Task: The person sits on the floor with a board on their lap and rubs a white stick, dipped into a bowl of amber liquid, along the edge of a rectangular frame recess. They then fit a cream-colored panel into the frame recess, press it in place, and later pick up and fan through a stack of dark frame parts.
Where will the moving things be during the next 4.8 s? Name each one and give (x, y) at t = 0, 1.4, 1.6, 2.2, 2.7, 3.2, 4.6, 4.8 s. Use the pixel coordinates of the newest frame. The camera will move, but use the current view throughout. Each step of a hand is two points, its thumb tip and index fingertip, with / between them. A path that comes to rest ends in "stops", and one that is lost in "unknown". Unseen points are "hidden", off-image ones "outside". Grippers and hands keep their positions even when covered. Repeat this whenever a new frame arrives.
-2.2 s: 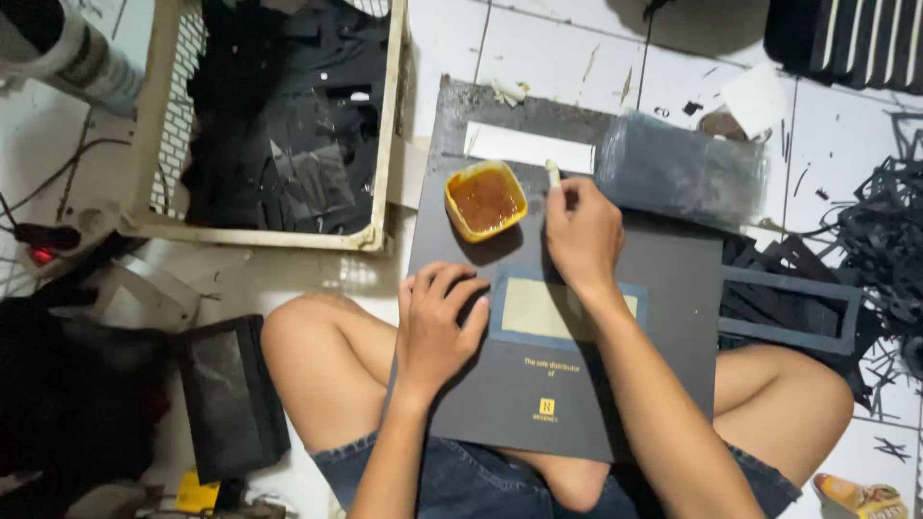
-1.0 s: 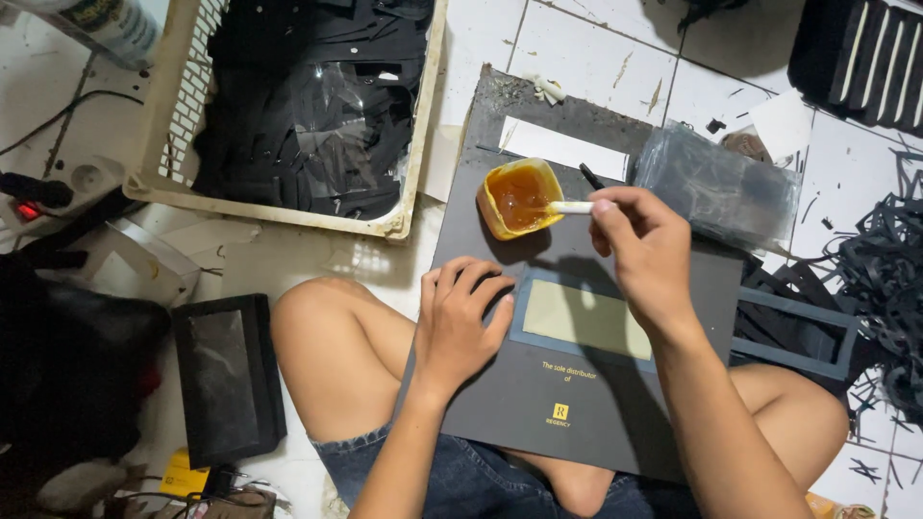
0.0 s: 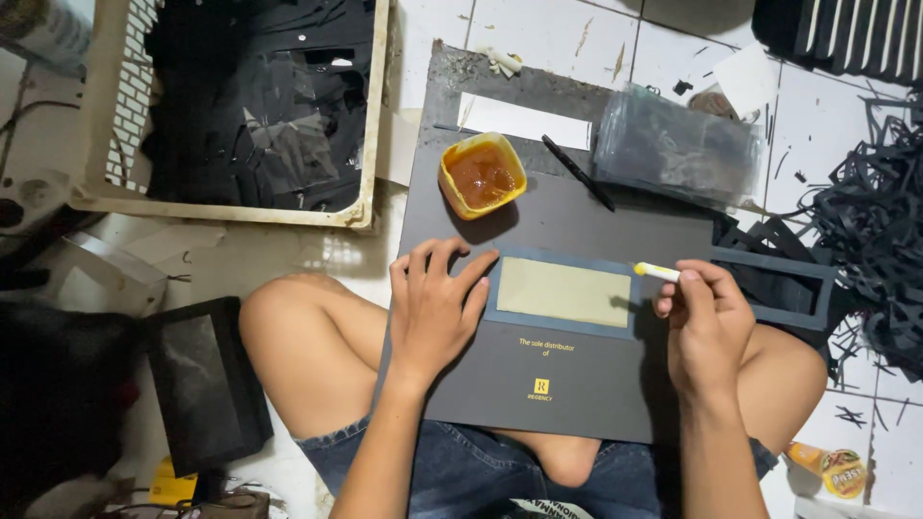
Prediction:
white glue applicator stick: (659, 272) (585, 270) (610, 272) (515, 264) (524, 263) (639, 281) (556, 265) (520, 258)
right hand: (688, 273)/(682, 263) (593, 279)/(593, 271) (617, 282)/(617, 275) (514, 274)/(513, 264) (526, 274)/(528, 265) (641, 290)/(642, 289) (551, 275)/(549, 271) (514, 269)/(513, 263)

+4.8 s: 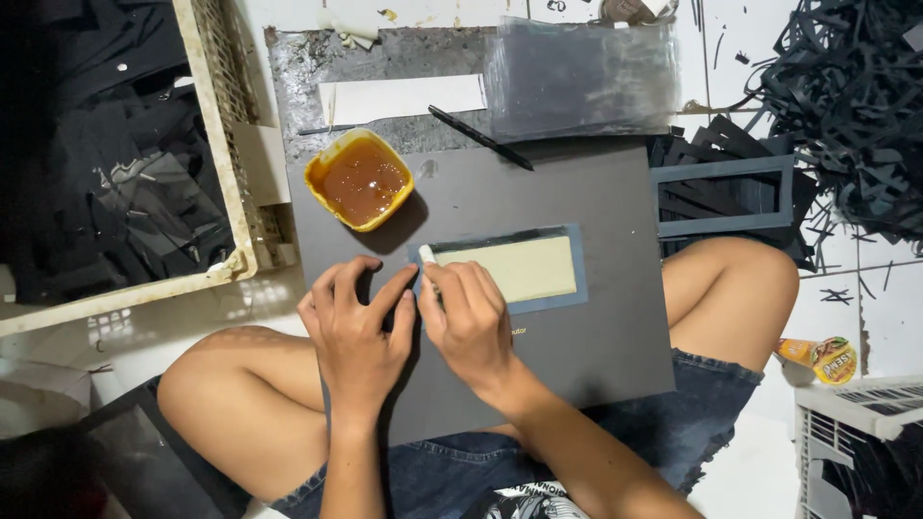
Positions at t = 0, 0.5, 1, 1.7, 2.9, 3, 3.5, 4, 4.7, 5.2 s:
white glue applicator stick: (428, 259) (426, 260) (413, 273) (361, 175) (434, 170) (441, 173) (453, 243) (430, 267) (406, 295) (431, 302)
left hand: (408, 290)/(416, 271) (379, 289)/(390, 274) (377, 289)/(383, 275) (372, 285)/(378, 273) (369, 284)/(376, 273) (370, 283)/(374, 272) (369, 281)/(373, 271) stops
right hand: (426, 272)/(421, 268) (433, 271)/(430, 266) (426, 282)/(417, 280) (361, 176)/(365, 170) (456, 135)/(449, 145) (462, 142)/(453, 147) (474, 215)/(463, 224) (441, 264)/(437, 254) (410, 304)/(405, 301) (443, 302)/(431, 286)

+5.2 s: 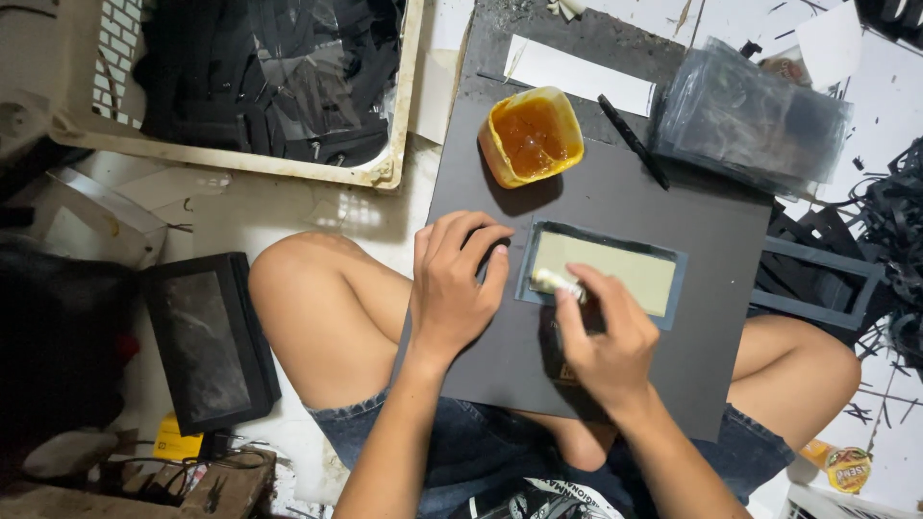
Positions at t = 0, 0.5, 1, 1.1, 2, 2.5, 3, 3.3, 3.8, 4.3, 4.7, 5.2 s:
white glue applicator stick: (558, 284) (551, 259) (541, 303) (535, 305) (545, 312) (590, 297) (539, 264) (561, 328) (559, 315) (570, 319) (601, 195) (556, 144)
right hand: (568, 288)/(567, 269) (552, 261)/(547, 247) (547, 319)/(544, 308) (541, 320)/(537, 310) (540, 328)/(540, 326) (595, 303)/(598, 298) (551, 264)/(544, 259) (587, 324)/(573, 321) (561, 327)/(557, 318) (565, 331)/(561, 326) (605, 208)/(612, 194) (565, 136)/(569, 135)

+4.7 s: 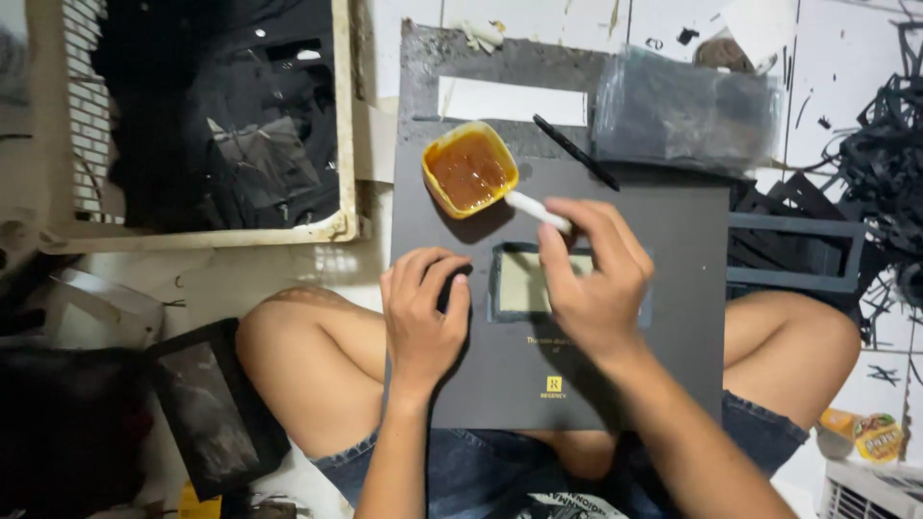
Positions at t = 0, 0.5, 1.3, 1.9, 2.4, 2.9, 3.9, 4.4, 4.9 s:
white glue applicator stick: (537, 211) (489, 168) (622, 294) (613, 333) (565, 330) (610, 331) (520, 324) (688, 325) (558, 199)
right hand: (543, 222)/(546, 209) (495, 160)/(499, 158) (647, 289)/(634, 280) (618, 338)/(619, 335) (571, 340)/(570, 336) (609, 335)/(604, 336) (513, 328)/(512, 328) (704, 337)/(707, 330) (587, 199)/(578, 186)

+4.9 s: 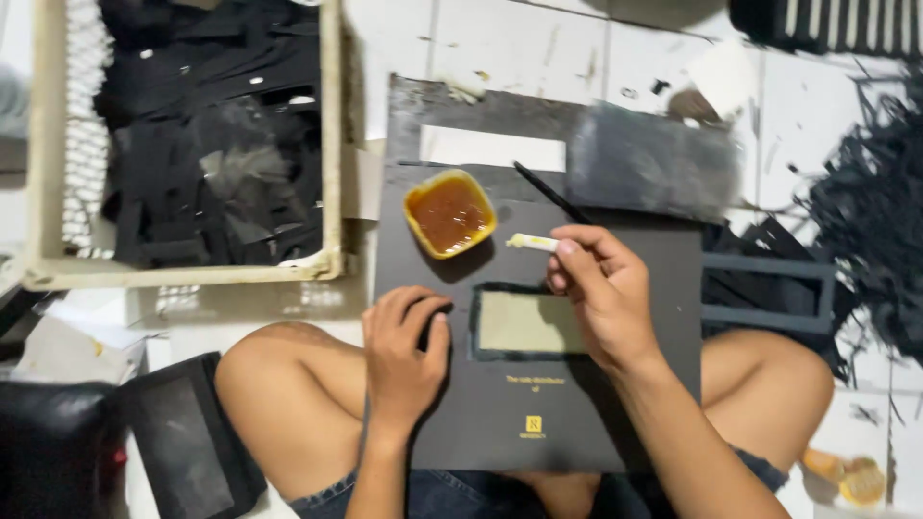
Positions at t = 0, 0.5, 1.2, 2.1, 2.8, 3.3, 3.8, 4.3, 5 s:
white glue applicator stick: (535, 242) (468, 216) (653, 287) (634, 311) (633, 309) (635, 342) (633, 364) (631, 369) (633, 359)
right hand: (562, 243)/(554, 230) (482, 210)/(479, 203) (688, 276)/(670, 269) (641, 314)/(638, 307) (640, 314)/(639, 309) (640, 349)/(637, 344) (636, 367)/(635, 364) (636, 372)/(633, 370) (639, 359)/(636, 359)

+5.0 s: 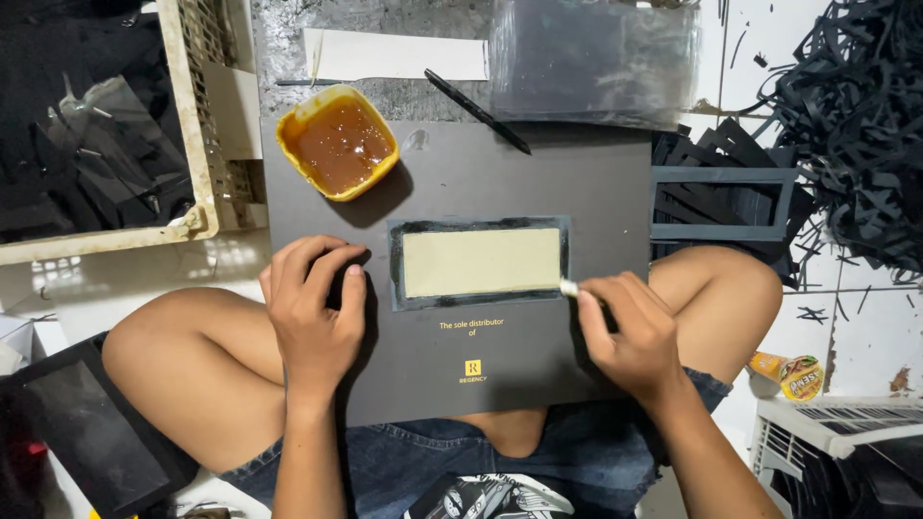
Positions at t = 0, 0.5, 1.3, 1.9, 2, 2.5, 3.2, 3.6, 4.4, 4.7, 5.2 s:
white glue applicator stick: (574, 290) (449, 183) (405, 178) (588, 231) (572, 229) (561, 225) (569, 264) (568, 274) (424, 367) (483, 252) (419, 129)
left hand: (359, 261)/(367, 251) (353, 269)/(361, 258) (344, 270)/(345, 254) (354, 268)/(357, 252) (354, 269)/(357, 253) (354, 267)/(356, 249) (356, 262)/(364, 252) (354, 265)/(362, 255) (341, 279)/(340, 254) (339, 268)/(336, 239) (331, 266)/(331, 242)
right hand: (580, 288)/(577, 289) (466, 191)/(463, 178) (426, 174)/(423, 168) (608, 237)/(608, 228) (593, 237)/(590, 229) (579, 235)/(577, 225) (580, 264)/(576, 264) (578, 279)/(574, 277) (434, 378)/(434, 366) (490, 262)/(497, 256) (416, 164)/(416, 156)

